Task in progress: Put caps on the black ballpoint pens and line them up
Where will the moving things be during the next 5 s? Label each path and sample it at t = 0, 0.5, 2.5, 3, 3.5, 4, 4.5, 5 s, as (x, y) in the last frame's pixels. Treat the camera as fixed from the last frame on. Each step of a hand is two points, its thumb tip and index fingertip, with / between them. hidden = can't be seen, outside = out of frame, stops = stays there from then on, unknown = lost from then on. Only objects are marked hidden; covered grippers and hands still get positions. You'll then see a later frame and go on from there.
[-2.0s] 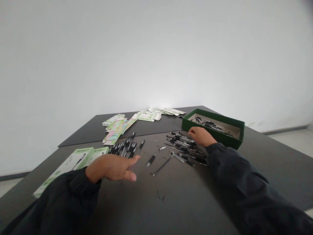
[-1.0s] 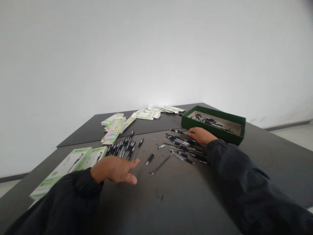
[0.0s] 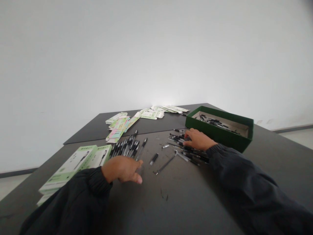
left hand: (141, 181)/(142, 161) (141, 181)/(141, 162) (140, 178)/(142, 159) (147, 179)/(144, 174) (147, 180)/(146, 155) (147, 185)/(147, 160) (147, 188)/(149, 162) (148, 189)/(149, 163)
right hand: (185, 143)/(186, 138) (190, 136)/(191, 137) (171, 144)/(173, 146) (148, 166)/(146, 167) (197, 129)/(197, 130) (201, 135)/(202, 133) (181, 153)/(183, 152) (181, 150)/(184, 150)

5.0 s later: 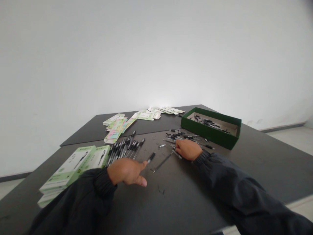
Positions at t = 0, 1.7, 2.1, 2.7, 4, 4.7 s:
thin black ink refill: (163, 162) (163, 162) (163, 162) (156, 168) (166, 141) (167, 139)
slim clear pen part with metal tip: hidden (150, 150) (146, 151) hidden (142, 151) (142, 153)
left hand: (145, 185)/(146, 162) (149, 162)/(149, 151) (146, 162)/(146, 145) unknown
right hand: (177, 149)/(179, 149) (154, 151)/(153, 145) (171, 149)/(168, 150) (159, 163)/(160, 163) (168, 146)/(165, 146) (163, 142)/(166, 142)

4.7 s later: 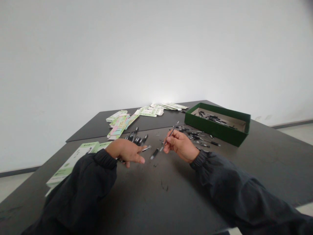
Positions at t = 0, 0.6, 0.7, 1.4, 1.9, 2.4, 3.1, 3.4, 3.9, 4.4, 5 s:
thin black ink refill: (170, 135) (170, 136) (169, 136) (166, 143) (162, 145) (155, 147) (178, 131) (160, 148) (160, 150) hidden hidden
left hand: (144, 162)/(145, 146) (145, 166)/(148, 148) (145, 166)/(148, 149) (146, 168)/(150, 152) (146, 167)/(147, 160) (146, 166)/(146, 160) (145, 166)/(145, 162) (146, 167)/(145, 166) (149, 167)/(145, 169) unknown
right hand: (167, 138)/(169, 138) (167, 140)/(168, 138) (166, 140)/(168, 138) (161, 149)/(162, 147) (160, 152)/(158, 147) (167, 140)/(169, 145) (181, 123)/(182, 126) (155, 154)/(155, 149) (153, 156)/(153, 154) (194, 126)/(197, 130) (190, 134)/(193, 135)

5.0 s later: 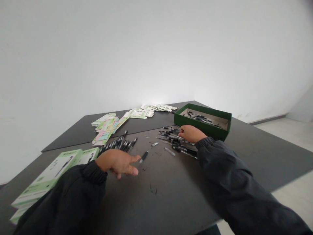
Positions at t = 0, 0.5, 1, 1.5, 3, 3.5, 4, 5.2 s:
clear pen barrel with black grip: hidden hidden hidden hidden (170, 124) (142, 144) (134, 148) (137, 152)
left hand: (137, 173)/(138, 157) (137, 174)/(138, 158) (138, 175)/(139, 160) (137, 177)/(140, 160) (137, 180)/(142, 164) (141, 166)/(142, 147) unknown
right hand: (180, 135)/(182, 136) (179, 136)/(179, 137) (173, 137)/(174, 138) (173, 136)/(174, 136) (169, 126)/(170, 127) (139, 153)/(140, 153) (145, 143)/(139, 149) (167, 123)/(161, 132)

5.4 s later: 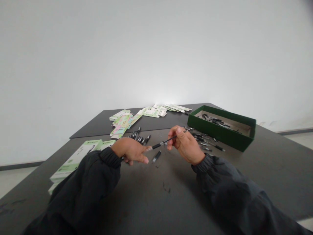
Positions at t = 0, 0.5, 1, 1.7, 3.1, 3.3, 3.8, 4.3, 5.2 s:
thin black ink refill: (177, 136) (170, 140) hidden hidden hidden hidden hidden hidden hidden
left hand: (147, 163)/(148, 152) (146, 161)/(145, 160) (144, 160)/(141, 162) (143, 157)/(140, 157) (144, 162)/(136, 164) (143, 163)/(140, 163) (143, 163)/(140, 164) (143, 162)/(140, 166) (144, 162)/(145, 156)
right hand: (177, 129)/(171, 136) (165, 146)/(163, 140) (188, 122)/(183, 126) (184, 131)/(184, 134) (206, 125)/(206, 128) (218, 133)/(219, 137) (215, 139)/(214, 140) (214, 128)/(213, 131) (166, 141)/(167, 141)

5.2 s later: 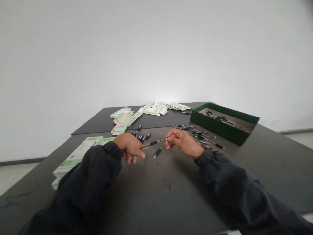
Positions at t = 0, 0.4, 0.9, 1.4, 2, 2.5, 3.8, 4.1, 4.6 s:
left hand: (145, 159)/(145, 153) (145, 158)/(145, 156) (145, 161)/(144, 159) (145, 160)/(143, 161) (145, 159)/(144, 159) (144, 157)/(144, 155) (144, 157)/(137, 165) (144, 157)/(140, 162) (143, 158)/(142, 158)
right hand: (167, 138)/(167, 138) (166, 139)/(166, 140) (164, 144)/(163, 144) (163, 146)/(161, 145) (165, 142)/(165, 147) (168, 138)/(167, 140) (215, 135)/(215, 138) (214, 131)/(214, 131) (179, 135)/(176, 134)

